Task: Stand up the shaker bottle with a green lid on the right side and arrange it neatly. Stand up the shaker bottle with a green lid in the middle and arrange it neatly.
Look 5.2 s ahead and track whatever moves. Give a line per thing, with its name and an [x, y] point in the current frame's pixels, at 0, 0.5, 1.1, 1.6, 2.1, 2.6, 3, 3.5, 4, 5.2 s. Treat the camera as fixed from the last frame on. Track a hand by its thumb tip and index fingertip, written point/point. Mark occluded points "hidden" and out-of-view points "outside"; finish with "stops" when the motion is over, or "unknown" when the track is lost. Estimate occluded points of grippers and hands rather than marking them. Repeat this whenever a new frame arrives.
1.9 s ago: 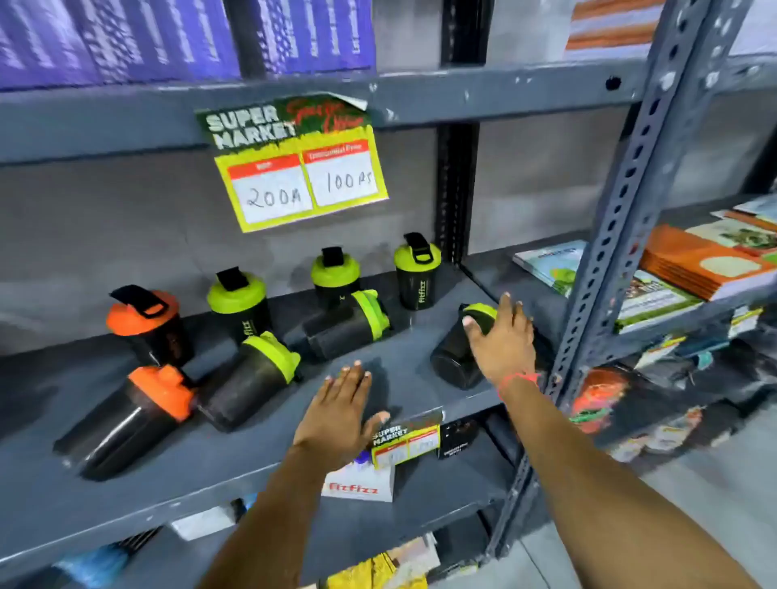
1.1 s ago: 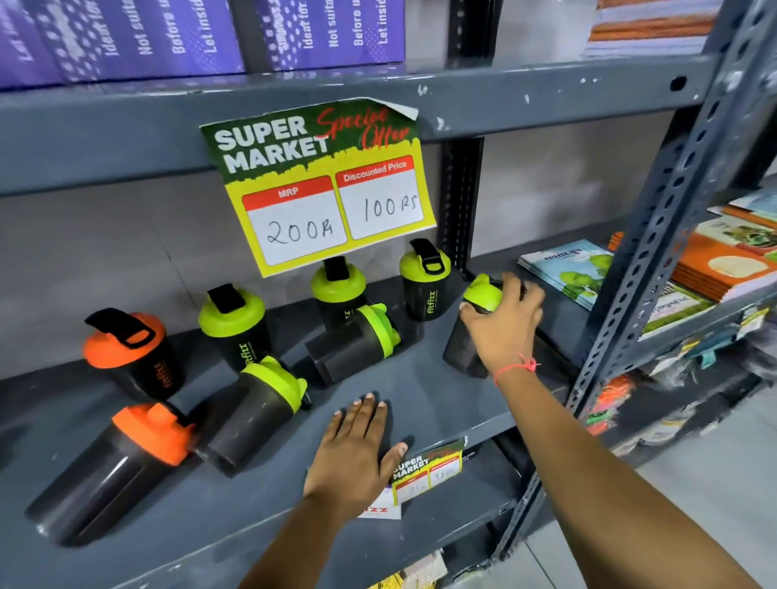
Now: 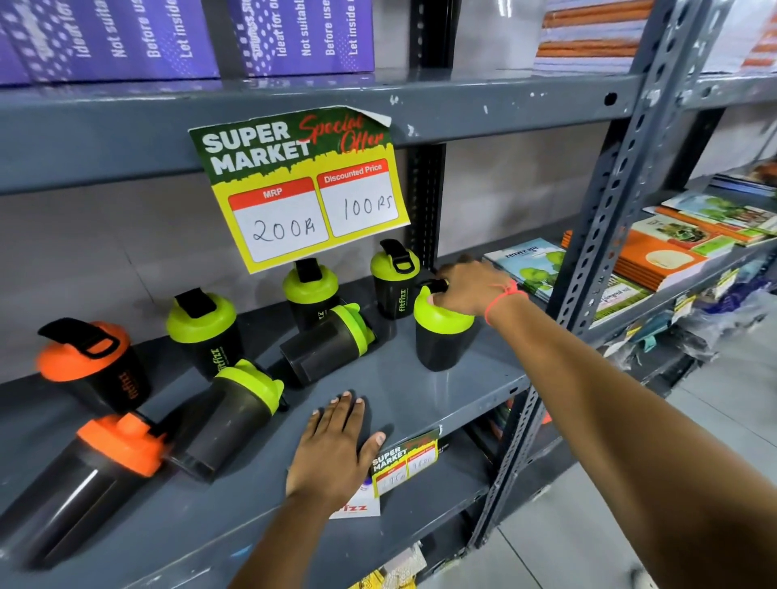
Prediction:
black shaker bottle with green lid: [328, 345] [328, 345] [328, 345] [328, 345] [328, 345] [326, 345] [328, 349] [334, 357] [341, 358] [357, 362]
left hand: [377, 434]/[358, 387] [377, 428]/[357, 387] [376, 428]/[358, 389] [376, 430]/[358, 389] [373, 429]/[358, 390] [324, 480]/[302, 427] [320, 477]/[298, 419] [319, 476]/[297, 420] [319, 474]/[297, 420] [265, 558]/[241, 504]
right hand: [432, 298]/[430, 276] [417, 322]/[438, 289] [422, 323]/[447, 291] [433, 329]/[441, 291] [436, 317]/[438, 276] [322, 312]/[361, 298] [333, 319]/[359, 309] [322, 362]/[334, 314] [331, 351]/[325, 302] [260, 279]/[291, 281]

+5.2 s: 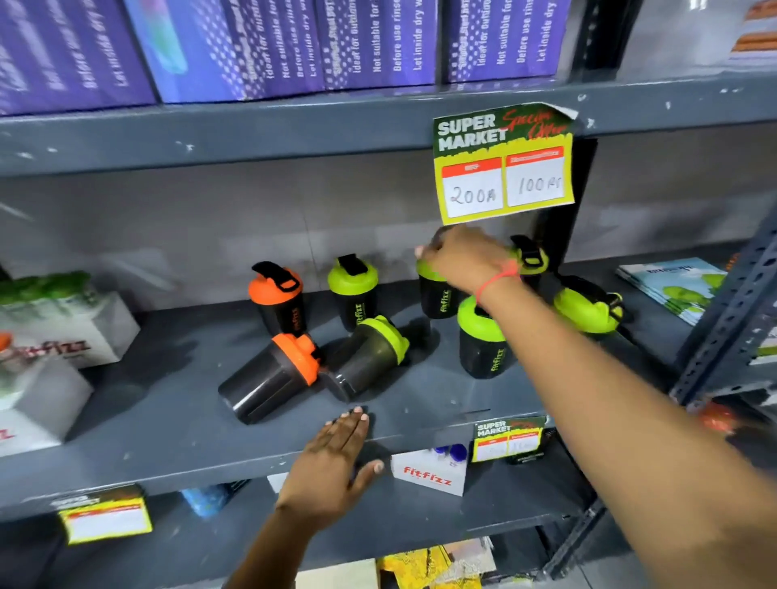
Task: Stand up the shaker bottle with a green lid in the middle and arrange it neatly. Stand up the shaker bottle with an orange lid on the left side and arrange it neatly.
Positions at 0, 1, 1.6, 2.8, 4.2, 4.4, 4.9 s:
black shaker bottle with orange lid: [270, 378] [270, 378] [270, 378] [276, 379] [260, 369] [252, 375] [244, 369]
left hand: [381, 470]/[367, 426] [336, 439]/[329, 390] [337, 439]/[330, 390] [208, 461]/[218, 464] [202, 420]/[206, 392] stops
right hand: [416, 246]/[436, 254] [355, 339]/[377, 298] [350, 312]/[382, 288] [273, 340]/[326, 321] [264, 344]/[279, 317] [256, 374]/[258, 316] [246, 370]/[270, 318]

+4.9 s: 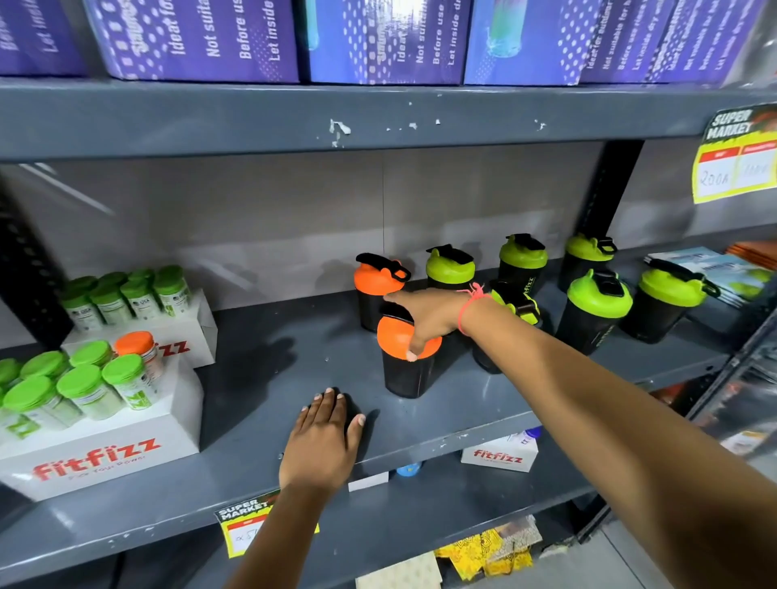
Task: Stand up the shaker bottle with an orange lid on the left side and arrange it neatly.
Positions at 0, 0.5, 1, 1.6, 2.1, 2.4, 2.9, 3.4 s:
black shaker bottle with green lid: [592, 312] [592, 312] [592, 312] [592, 312] [592, 312] [592, 312] [578, 315] [573, 315]
left hand: [356, 411]/[341, 386] [356, 412]/[340, 387] [396, 406]/[384, 364] [479, 384]/[460, 350] [496, 373]/[476, 353] [573, 355]/[548, 331] [596, 350]/[557, 323] [660, 352]/[632, 325]
right hand: [415, 355]/[411, 306] [385, 345]/[412, 310] [433, 395]/[413, 360] [523, 375]/[528, 346] [533, 378]/[526, 341] [604, 361]/[616, 329] [590, 366]/[583, 318] [675, 347]/[681, 317]

